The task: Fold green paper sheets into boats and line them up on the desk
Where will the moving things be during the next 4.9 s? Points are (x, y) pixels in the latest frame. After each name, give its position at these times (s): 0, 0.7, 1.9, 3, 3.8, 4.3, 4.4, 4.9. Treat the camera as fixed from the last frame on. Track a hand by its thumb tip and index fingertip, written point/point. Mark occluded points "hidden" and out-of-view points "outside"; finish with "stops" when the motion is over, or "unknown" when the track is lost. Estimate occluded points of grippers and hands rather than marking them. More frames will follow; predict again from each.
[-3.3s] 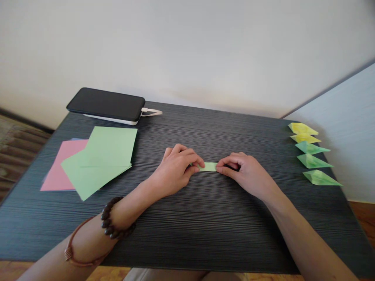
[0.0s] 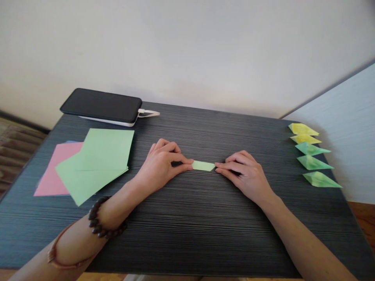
left hand: (192, 167)/(193, 163) (197, 169)/(197, 170) (195, 167)/(201, 166) (197, 168)/(198, 166) (196, 169)/(198, 164) (195, 169)/(199, 165) (195, 168)/(198, 167) (194, 167)/(195, 168)
right hand: (218, 170)/(214, 166) (215, 169)/(213, 168) (210, 169)/(207, 168) (208, 169)/(205, 170) (206, 170)/(202, 166) stops

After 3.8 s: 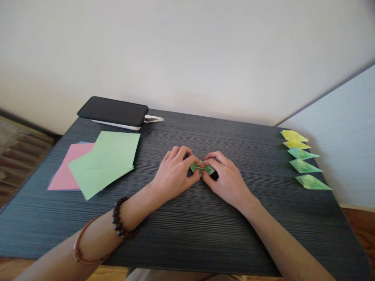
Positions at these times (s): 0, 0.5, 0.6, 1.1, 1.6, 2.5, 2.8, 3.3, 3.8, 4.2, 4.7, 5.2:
green folded paper boat: (201, 169) (201, 168) (201, 167) (201, 167) (201, 167) (202, 165) (202, 165) (201, 165) (202, 164) (203, 165) (202, 165) (208, 163)
left hand: (196, 170)/(198, 165) (194, 169)/(198, 166) (195, 169)/(198, 168) (194, 168)/(195, 169) (196, 167)/(195, 169) (192, 164)/(194, 165) (192, 166)/(194, 166) (195, 172)/(198, 171) (196, 168)/(196, 169) (196, 168)/(200, 163) (196, 169)/(199, 163) (194, 159)/(194, 159)
right hand: (205, 170)/(201, 167) (206, 170)/(202, 167) (205, 169)/(200, 167) (205, 169)/(201, 170) (204, 170)/(199, 168) (216, 170)/(209, 167) (213, 174)/(206, 173) (206, 172)/(203, 173) (206, 172)/(202, 174) (207, 172)/(203, 161) (208, 173)/(204, 165) (220, 166)/(216, 161)

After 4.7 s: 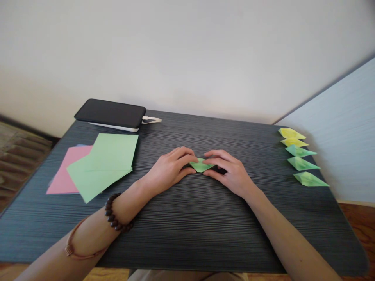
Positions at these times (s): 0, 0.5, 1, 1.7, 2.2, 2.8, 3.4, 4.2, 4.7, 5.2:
green folded paper boat: (201, 165) (206, 163) (206, 172) (204, 166) (207, 167) (237, 175) (299, 186) (289, 180) (297, 184) (309, 189)
left hand: (195, 169)/(198, 163) (192, 159)/(192, 159) (194, 173)/(195, 178) (192, 165)/(192, 161) (193, 167)/(195, 167) (195, 168)/(198, 166) (197, 168)/(200, 167) (196, 162)/(198, 152) (196, 163)/(200, 154) (120, 164)/(120, 156)
right hand: (207, 173)/(203, 165) (218, 166)/(214, 161) (224, 166)/(215, 171) (220, 172)/(213, 170) (222, 167)/(220, 163) (260, 180)/(256, 174) (339, 204)/(337, 196) (339, 201)/(323, 193) unknown

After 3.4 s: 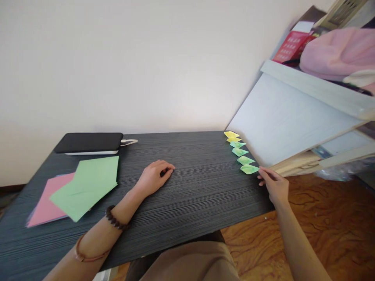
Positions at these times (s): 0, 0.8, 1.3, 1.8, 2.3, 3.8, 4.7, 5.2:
green folded paper boat: (249, 169) (242, 167) (243, 167) stops
green paper sheet: (82, 193) (82, 193) (82, 193) (82, 193) (96, 171) (184, 166) stops
left hand: (172, 170)/(175, 170) (171, 167)/(172, 159) (171, 167)/(173, 161) (106, 181)/(105, 176) (100, 187)/(105, 181) (173, 163)/(179, 164) (169, 162)/(179, 163) (170, 163)/(176, 162)

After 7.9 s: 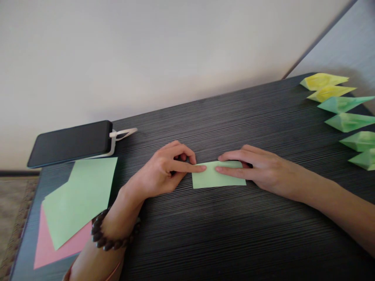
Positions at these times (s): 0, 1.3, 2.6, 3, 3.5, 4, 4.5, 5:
left hand: (189, 164)/(208, 171) (186, 166)/(206, 172) (188, 168)/(209, 169) (198, 173)/(206, 169) (203, 171)/(201, 169) stops
right hand: (243, 169)/(216, 171) (241, 169)/(216, 170) (242, 168)/(216, 170) (241, 168)/(215, 170) (239, 174)/(228, 172) (221, 172)/(210, 165) (230, 171)/(218, 165) (241, 164)/(233, 164)

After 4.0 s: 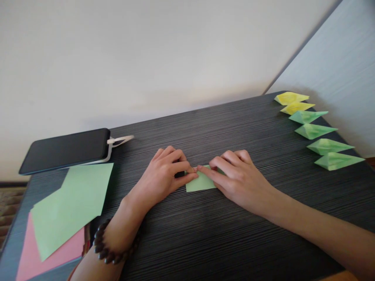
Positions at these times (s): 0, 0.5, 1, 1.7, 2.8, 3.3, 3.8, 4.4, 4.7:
left hand: (196, 175)/(191, 175) (195, 176)/(192, 174) (195, 175)/(192, 174) (195, 174)/(192, 174) (194, 176)/(196, 169) (190, 176)/(192, 170) (184, 175)/(183, 173) (191, 174)/(198, 171) (195, 172)/(198, 171)
right hand: (211, 175)/(201, 169) (218, 174)/(208, 169) (228, 168)/(221, 168) (222, 165)/(217, 161) (214, 176)/(204, 168) (214, 175)/(204, 168) (215, 175)/(203, 168) (215, 173)/(204, 166) (215, 168)/(207, 161)

